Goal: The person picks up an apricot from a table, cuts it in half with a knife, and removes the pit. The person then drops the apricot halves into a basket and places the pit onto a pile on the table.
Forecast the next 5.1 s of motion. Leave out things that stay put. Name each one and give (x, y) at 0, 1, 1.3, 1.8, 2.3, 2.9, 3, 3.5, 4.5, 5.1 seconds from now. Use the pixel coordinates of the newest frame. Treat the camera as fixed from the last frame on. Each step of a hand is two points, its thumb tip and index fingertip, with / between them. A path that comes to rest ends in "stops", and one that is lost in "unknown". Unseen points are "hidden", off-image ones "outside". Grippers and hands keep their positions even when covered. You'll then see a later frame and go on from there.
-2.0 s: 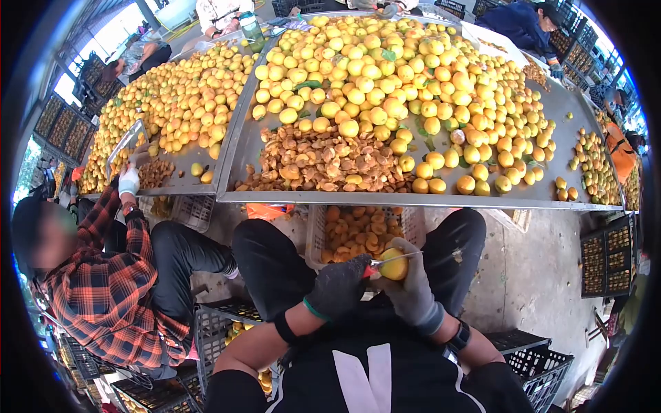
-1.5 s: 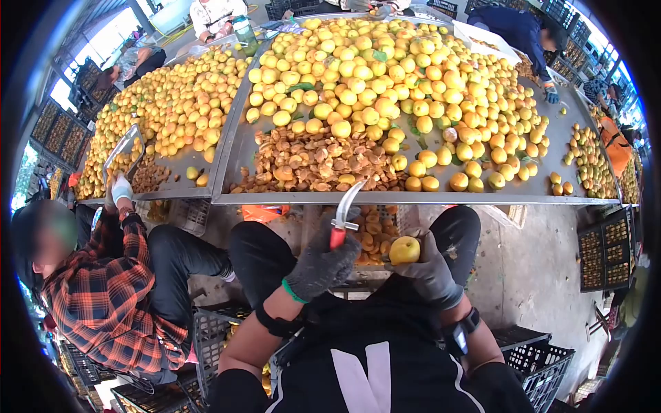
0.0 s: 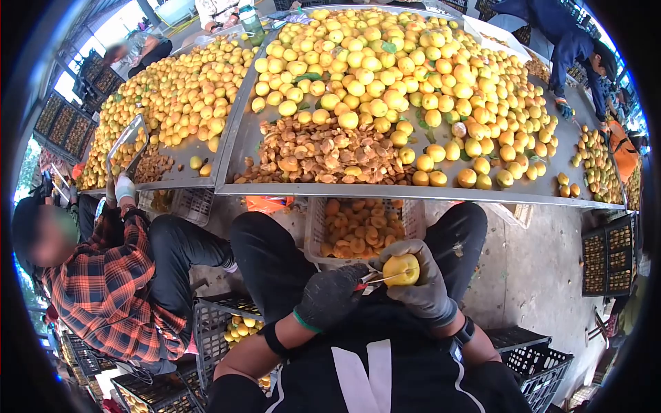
red-handled curved knife: (369, 283) (375, 247) (374, 248) (375, 251) (371, 256) (358, 251) (383, 266) (387, 249) (360, 217) (335, 230)
yellow apricot: (401, 271) (396, 237) (397, 235) (395, 238) (390, 246) (392, 250) (388, 259) (390, 256) (379, 238) (374, 286)
left hand: (360, 289)/(362, 269) (370, 259)/(365, 241) (368, 256)/(364, 242) (365, 259)/(362, 244) (359, 261)/(360, 247) (370, 266)/(355, 239) (386, 284)/(374, 242) (402, 271)/(394, 237) (372, 248)/(372, 231) (369, 236)/(380, 226)
right hand: (388, 296)/(397, 252) (395, 251)/(390, 219) (396, 247)/(392, 219) (395, 247)/(390, 222) (401, 251)/(393, 232) (411, 237)/(386, 239) (394, 257)/(374, 253) (385, 250)/(391, 235) (372, 251)/(379, 212) (372, 266)/(358, 271)

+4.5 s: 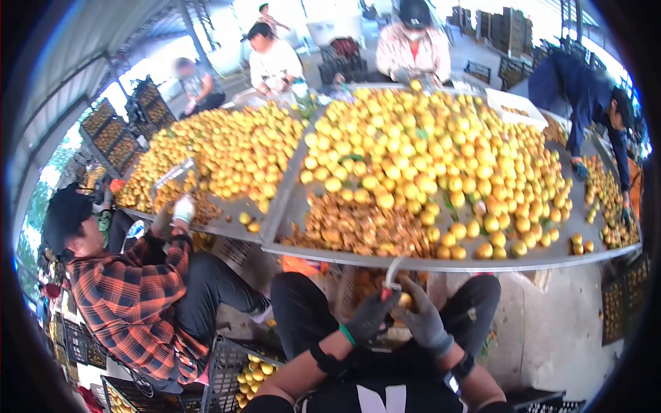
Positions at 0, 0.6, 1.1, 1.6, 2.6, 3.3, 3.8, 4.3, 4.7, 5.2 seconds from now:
red-handled curved knife: (389, 284) (371, 290) (355, 278) (365, 287) (364, 283) (365, 288) (363, 282) (312, 294) (312, 292) (349, 307)
yellow apricot: (404, 300) (396, 339) (393, 338) (398, 335) (402, 335) (400, 340) (397, 338) (415, 272) (401, 289) hidden
left hand: (398, 309)/(399, 296) (397, 296)/(406, 289) (379, 287)/(386, 291) (384, 298)/(394, 289) (388, 285)/(390, 284) (393, 293)/(394, 291) (387, 284)/(386, 288) (330, 291)/(328, 300) (329, 291)/(327, 299) (359, 310)/(360, 315)
right hand: (397, 309)/(406, 279) (396, 323)/(383, 327) (390, 337)/(384, 325) (386, 339)/(389, 328) (388, 340)/(398, 323) (383, 348)/(399, 326) (386, 345)/(393, 332) (423, 252)/(414, 249) (403, 283)/(397, 278) (441, 222)/(438, 212)

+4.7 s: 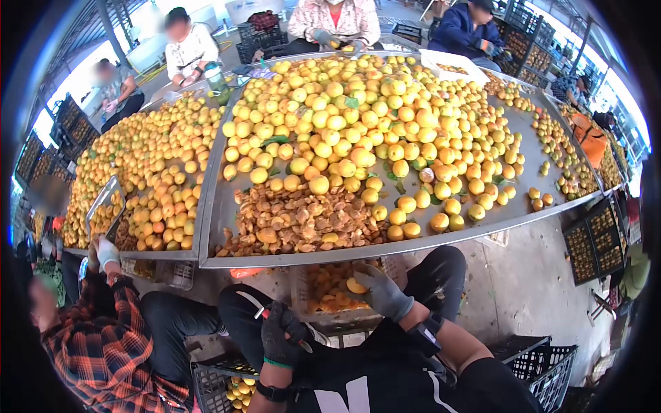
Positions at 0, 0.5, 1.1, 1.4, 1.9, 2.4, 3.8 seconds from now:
red-handled curved knife: (261, 311) (305, 314) (324, 315) (337, 286) (356, 308) (337, 295) (331, 303)
orange apricot: (362, 158) (362, 158) (373, 161) (384, 253) (377, 298) (375, 300) (374, 311)
left hand: (278, 305)/(279, 315) (317, 317)/(319, 321) (326, 318)/(323, 315) (344, 296)/(337, 292) (349, 326)/(357, 321) (344, 321)/(337, 307) (346, 327)/(341, 315)
right hand: (357, 278)/(349, 273) (388, 202)/(382, 191) (374, 168)/(379, 151) (385, 263)/(376, 236) (385, 283)/(367, 282) (376, 302)/(369, 289) (376, 316)/(370, 303)

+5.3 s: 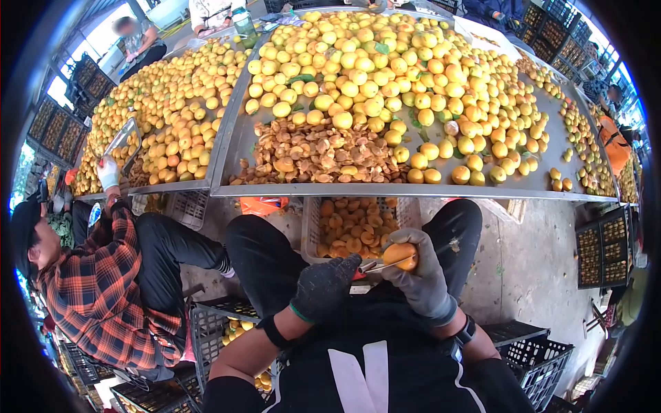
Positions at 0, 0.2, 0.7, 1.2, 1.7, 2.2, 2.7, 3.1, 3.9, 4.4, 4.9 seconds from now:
red-handled curved knife: (369, 268) (367, 267) (372, 255) (372, 254) (372, 251) (370, 254) (365, 240) (343, 225) (292, 206) (317, 207) (345, 219)
orange apricot: (400, 256) (398, 254) (397, 246) (392, 242) (391, 234) (397, 234) (366, 266) (367, 259) (389, 252) (349, 240) (363, 260)
left hand: (347, 280)/(355, 258) (346, 278)/(355, 256) (358, 269)/(360, 249) (368, 273)/(360, 249) (366, 265)/(359, 247) (361, 267)/(354, 253) (382, 281)/(359, 239) (371, 251)/(361, 239) (301, 215)/(328, 223) (331, 229)/(342, 231) (358, 234)/(359, 228)
right hand: (384, 269)/(398, 238) (382, 270)/(395, 240) (386, 259)/(397, 226) (399, 248)/(386, 219) (391, 245)/(389, 221) (411, 234)/(395, 225) (382, 262)/(369, 256) (385, 257)/(369, 248) (407, 254)/(390, 231) (361, 252)/(358, 227) (364, 247)/(358, 217)

